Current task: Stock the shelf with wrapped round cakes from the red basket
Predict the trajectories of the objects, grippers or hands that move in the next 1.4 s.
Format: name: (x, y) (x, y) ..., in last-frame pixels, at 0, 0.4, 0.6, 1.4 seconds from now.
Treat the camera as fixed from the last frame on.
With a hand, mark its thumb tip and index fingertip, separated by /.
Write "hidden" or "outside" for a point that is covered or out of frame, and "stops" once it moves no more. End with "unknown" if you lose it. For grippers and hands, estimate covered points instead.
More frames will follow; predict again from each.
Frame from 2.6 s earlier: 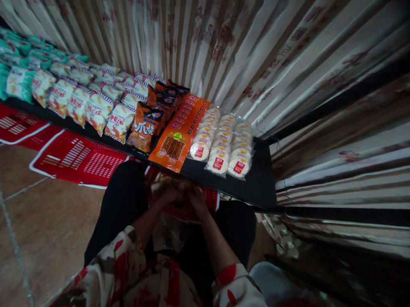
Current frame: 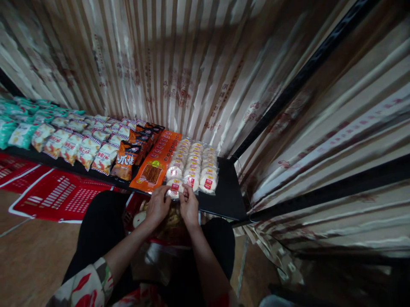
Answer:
wrapped round white cake with red label: (175, 188) (173, 182) stops

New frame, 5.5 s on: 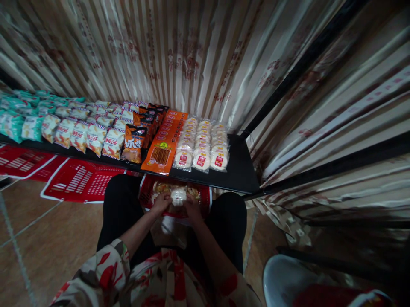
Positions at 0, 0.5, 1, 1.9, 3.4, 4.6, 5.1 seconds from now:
wrapped round white cake with red label: (178, 196) (178, 197) (179, 197) (182, 200) (217, 183) (219, 173) (219, 171)
left hand: (173, 200)/(173, 197) (176, 198)/(176, 195) (175, 199)/(178, 193) (180, 199)/(181, 194) (208, 191)/(212, 180) (212, 184)/(216, 176) (214, 184)/(217, 175)

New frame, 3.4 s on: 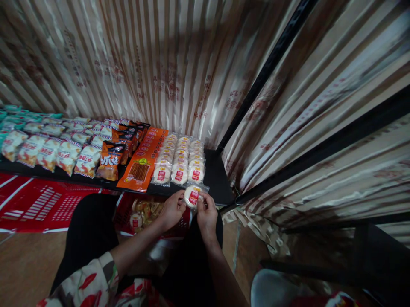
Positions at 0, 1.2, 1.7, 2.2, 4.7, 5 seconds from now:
wrapped round white cake with red label: (193, 196) (197, 186) (196, 184) stops
left hand: (184, 205)/(187, 194) (188, 198)/(192, 190) (190, 197)/(193, 188) (191, 203)/(197, 194) (147, 213)/(146, 213) (147, 211)/(149, 211)
right hand: (201, 199)/(199, 195) (202, 187)/(201, 182) (198, 187)/(199, 180) (199, 186)/(200, 179) unknown

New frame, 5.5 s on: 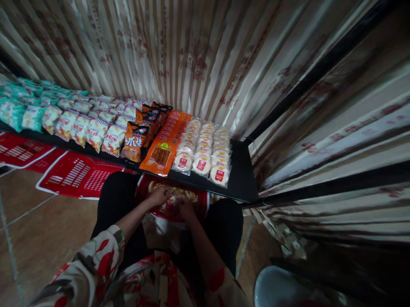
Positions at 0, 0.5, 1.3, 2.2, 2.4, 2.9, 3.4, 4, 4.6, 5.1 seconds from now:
wrapped round white cake with red label: (172, 200) (178, 202) (193, 193) (201, 175) (201, 174) (201, 174) (203, 172) (202, 168) stops
left hand: (169, 195)/(171, 196) (172, 200)/(172, 200) (186, 192)/(186, 192) (196, 176)/(194, 169) (196, 175)/(193, 166) (201, 185)/(202, 176) (202, 181)/(203, 174) (201, 178)/(204, 170) (193, 175)/(189, 163) (189, 181)/(191, 172)
right hand: (178, 201)/(175, 199) (186, 200)/(184, 198) (201, 194)/(207, 183) (202, 187)/(204, 174) (202, 187)/(203, 174) (213, 183)/(213, 172) (220, 176)/(223, 165) stops

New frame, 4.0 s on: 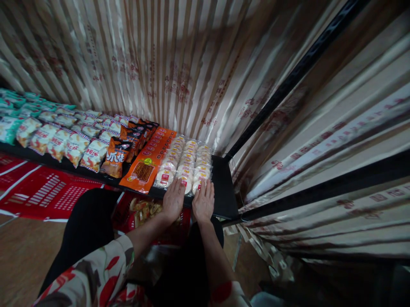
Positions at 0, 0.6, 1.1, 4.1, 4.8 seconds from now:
left hand: (182, 194)/(185, 185) (173, 190)/(170, 178) (168, 197)/(172, 188) (156, 222)/(159, 221) (148, 215)/(153, 215)
right hand: (199, 191)/(203, 180) (199, 191)/(202, 180) (197, 190)/(203, 180) (163, 221)/(159, 217) (162, 223)/(164, 210)

